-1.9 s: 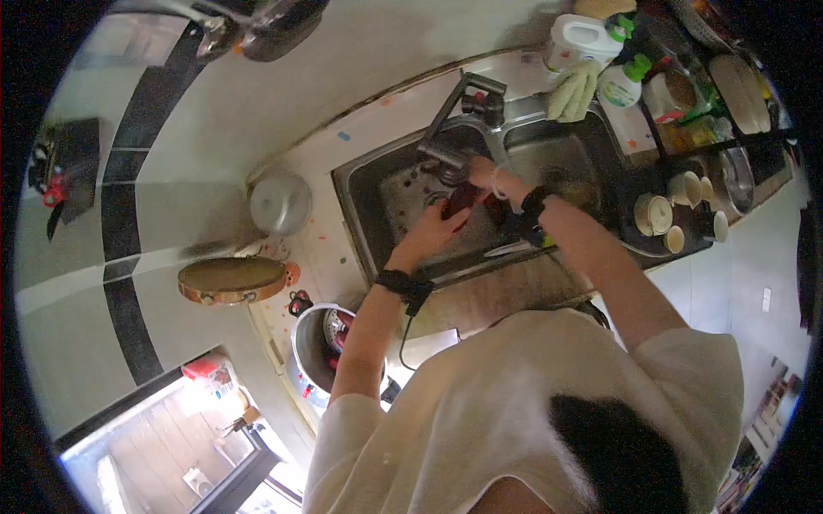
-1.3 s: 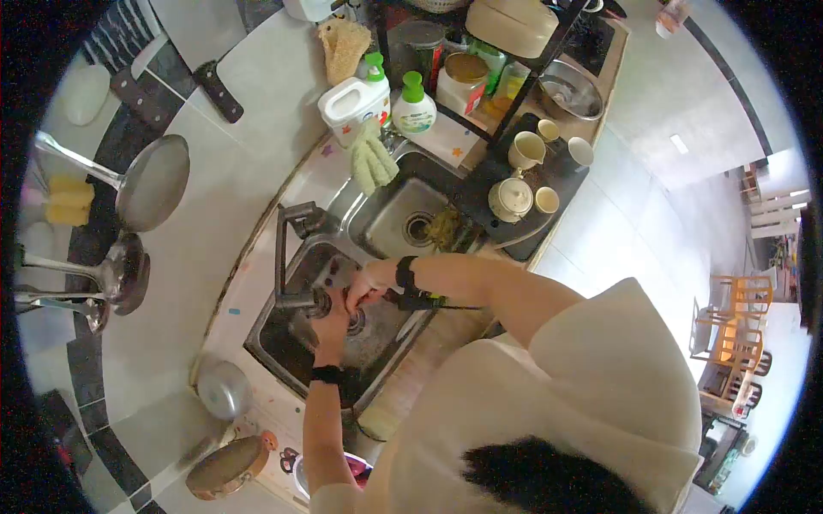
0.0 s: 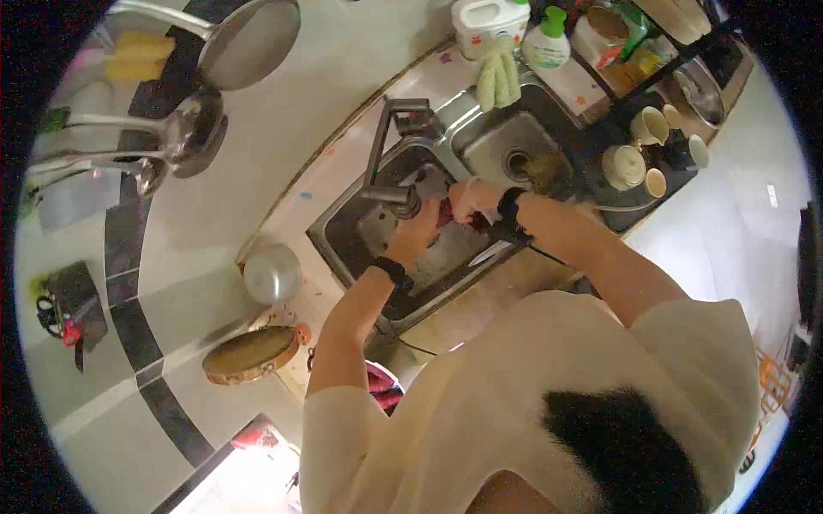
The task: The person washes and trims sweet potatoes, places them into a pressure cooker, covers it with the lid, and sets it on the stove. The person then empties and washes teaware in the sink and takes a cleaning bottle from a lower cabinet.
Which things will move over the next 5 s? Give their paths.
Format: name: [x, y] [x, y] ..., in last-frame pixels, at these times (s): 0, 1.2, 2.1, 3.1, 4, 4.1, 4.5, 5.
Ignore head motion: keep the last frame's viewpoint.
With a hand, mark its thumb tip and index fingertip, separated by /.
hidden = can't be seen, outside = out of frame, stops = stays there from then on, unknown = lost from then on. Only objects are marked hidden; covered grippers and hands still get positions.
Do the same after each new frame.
long purple sweet potato: [444, 212] [409, 220] [433, 220] [411, 235] [397, 278] [377, 307] [358, 392] [370, 402]
left hand: [437, 220]/[433, 202] [424, 233]/[409, 221] [415, 197]/[402, 188] [406, 224]/[411, 226] [403, 281]/[403, 279] [386, 316]/[378, 312] [365, 390]/[357, 399] [395, 299]/[388, 292]
right hand: [469, 218]/[466, 215] [428, 220]/[431, 214] [442, 240]/[444, 234] [438, 222]/[440, 220] [415, 225]/[413, 219] [415, 220]/[414, 218] [410, 208]/[406, 215] [412, 214]/[409, 215]

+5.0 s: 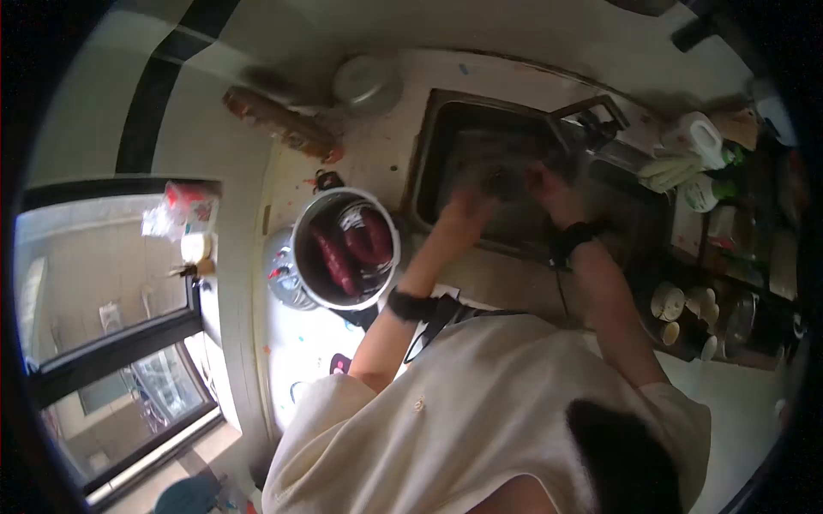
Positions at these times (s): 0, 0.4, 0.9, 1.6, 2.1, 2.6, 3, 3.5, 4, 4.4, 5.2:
tapered purple sweet potato: hidden [543, 183] [512, 189] [511, 182] [513, 182] [514, 187] [508, 181] [506, 182] [514, 181] [515, 175] [510, 165]
green-handled knife: [566, 265] [566, 265] [570, 236] [549, 188] [552, 182] [544, 191] [566, 185] [526, 175] [530, 179] [573, 195] [598, 260]
left hand: [486, 202]/[478, 192] [542, 188]/[551, 174] [525, 190]/[519, 192] [517, 199]/[508, 184] [519, 196]/[511, 182] [510, 168]/[519, 172] [497, 164]/[510, 169] [498, 159]/[512, 163] [513, 167]/[520, 173] [510, 164]/[517, 166] [524, 162]/[518, 162]
right hand: [538, 167]/[532, 165] [554, 208]/[553, 191] [579, 246]/[582, 239] [554, 199]/[562, 204] [551, 193]/[558, 200] [546, 201]/[555, 202] [556, 200]/[559, 201] [527, 186]/[536, 183] [533, 193]/[541, 193] [569, 205]/[577, 205] [549, 191]/[549, 170]

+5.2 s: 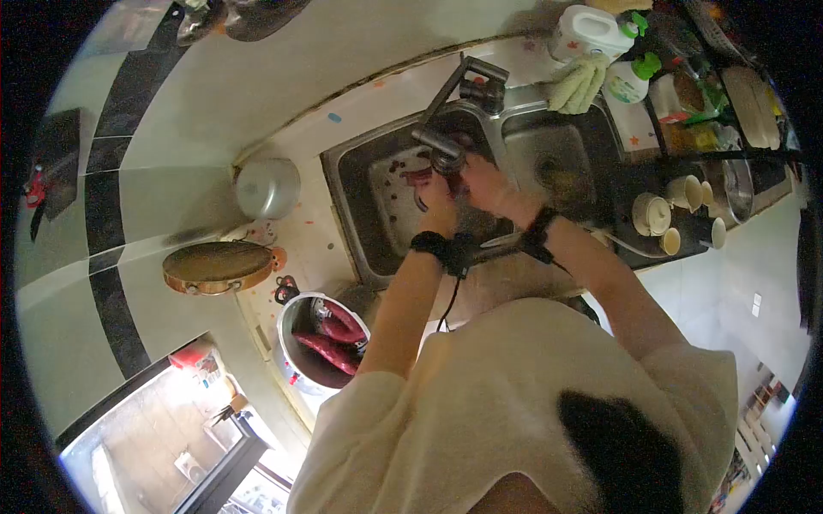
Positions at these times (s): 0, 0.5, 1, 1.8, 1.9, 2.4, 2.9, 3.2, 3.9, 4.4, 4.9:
tapered purple sweet potato: [427, 177] [446, 186] [458, 187] [434, 185] [432, 189] [448, 192] [445, 190] [442, 193] [449, 189] [471, 182] [451, 189]
left hand: [437, 167]/[434, 169] [443, 165]/[440, 164] [444, 162]/[439, 171] [442, 202]/[439, 199] [444, 206]/[437, 204] [456, 206]/[440, 197] [455, 199]/[444, 194] [448, 201]/[430, 192] [445, 212]/[431, 197] [452, 179]/[452, 167] [455, 205]/[446, 207]
right hand: [471, 185]/[460, 165] [445, 204]/[456, 198] [458, 199]/[462, 185] [441, 177]/[438, 168] [438, 185]/[434, 179] [436, 165]/[448, 159] [437, 166]/[443, 164] [423, 181]/[433, 176] [455, 170]/[456, 168] [475, 198]/[477, 198] [469, 192]/[464, 182]

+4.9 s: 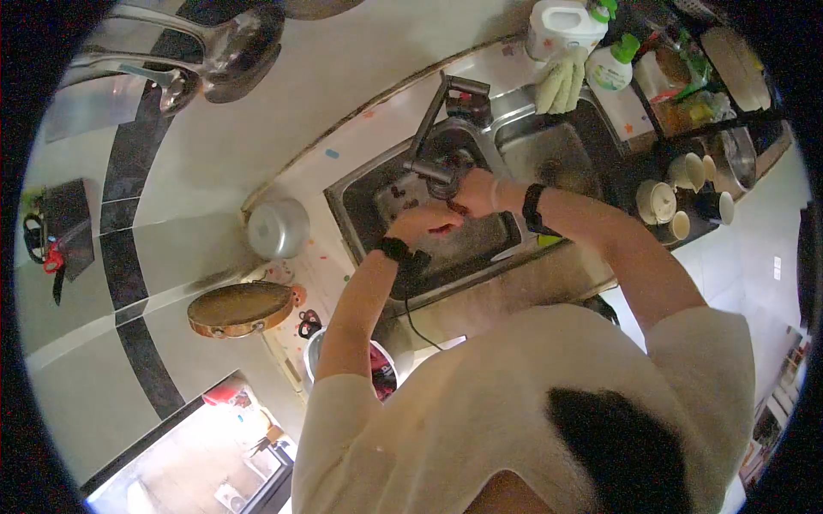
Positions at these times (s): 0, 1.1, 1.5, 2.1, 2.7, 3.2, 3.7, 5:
tapered purple sweet potato: [453, 209] [438, 221] [447, 208] [458, 200] [450, 201] [417, 212] [455, 206] [342, 357]
left hand: [458, 225]/[450, 228] [438, 232]/[435, 227] [429, 213]/[429, 204] [451, 205]/[447, 212] [450, 180]/[447, 173] [419, 204]/[423, 205] [450, 192]/[459, 188] [343, 355]/[333, 348]
right hand: [470, 210]/[464, 201] [450, 227]/[439, 214] [457, 221]/[463, 216] [476, 196]/[472, 182] [457, 211]/[452, 213] [440, 186]/[430, 183] [445, 130]/[433, 122] [420, 284]/[414, 260]

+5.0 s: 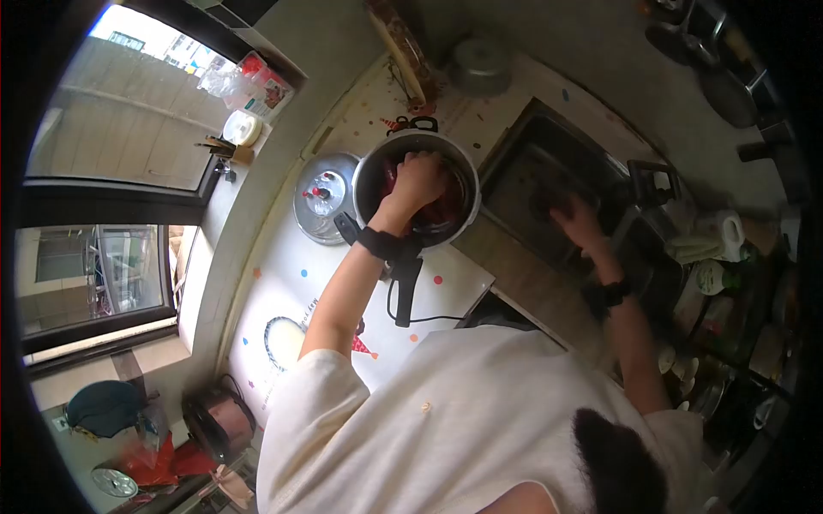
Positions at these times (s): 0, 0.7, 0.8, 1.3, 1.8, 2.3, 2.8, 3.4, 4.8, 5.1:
long purple sweet potato: [390, 184] [378, 194] [376, 196] [396, 183] [523, 178] [573, 205] [578, 219] [581, 227] [575, 203] [594, 222]
tapered purple sweet potato: [431, 173] [429, 167] [424, 172] [432, 172] [440, 171] [448, 170] stops
green-handled knife: hidden hidden hidden hidden hidden [613, 267] [599, 244] [595, 243] [652, 204] [645, 204]
left hand: [442, 173]/[438, 160] [420, 193]/[411, 168] [404, 195]/[389, 181] [391, 200]/[385, 189] [523, 175]/[530, 180] [583, 223]/[580, 217] [572, 249]/[571, 239] [578, 252]/[576, 244] [573, 227]/[569, 227] [596, 251]/[594, 243]
right hand: [553, 212]/[562, 198] [427, 173]/[429, 159] [434, 184]/[429, 166] [421, 165]/[406, 145] [602, 278]/[603, 263] [609, 287]/[615, 277] [592, 257]/[599, 260] [590, 255]/[595, 252] [622, 220]/[624, 235] [624, 200]/[611, 210]

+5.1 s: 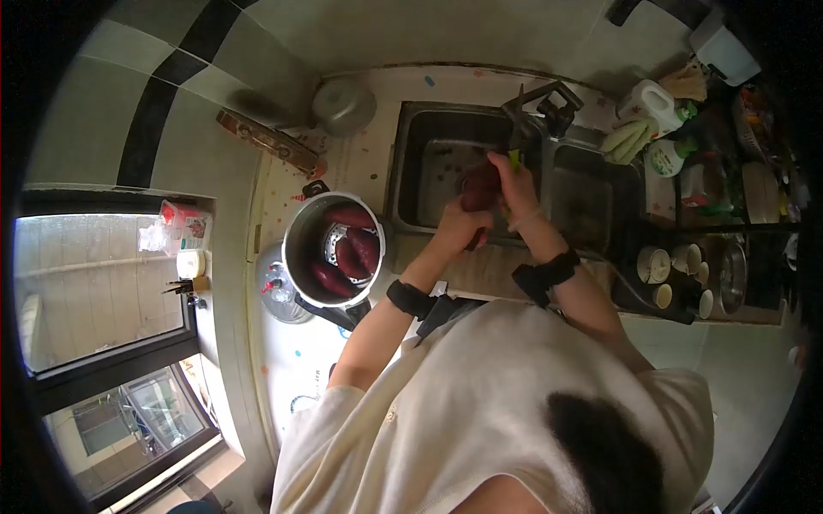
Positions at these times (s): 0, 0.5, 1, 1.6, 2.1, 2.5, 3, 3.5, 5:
long purple sweet potato: [478, 193] [333, 212] [321, 260] [322, 238] [322, 238] [322, 238] hidden hidden hidden
green-handled knife: [514, 144] [501, 164] [458, 182] [444, 185] [444, 188] [431, 181] [312, 230] [327, 182] [378, 193]
plump purple sweet potato: [365, 247] [365, 247] [365, 247] [365, 247] [358, 245] [358, 268] stops
left hand: [492, 218]/[489, 212] [357, 220]/[346, 204] [327, 238]/[315, 228] [347, 257]/[334, 259] [373, 256]/[359, 260] [353, 265]/[348, 257] [323, 248]/[312, 246] [335, 244]/[311, 233] [351, 235]/[360, 213]
right hand: [494, 154]/[492, 170] [498, 160]/[495, 174] [457, 184]/[462, 194] [444, 185]/[448, 191] [444, 188]/[448, 194] [423, 189]/[429, 192] [340, 242]/[334, 213] [334, 194]/[334, 179] [395, 216]/[399, 203]

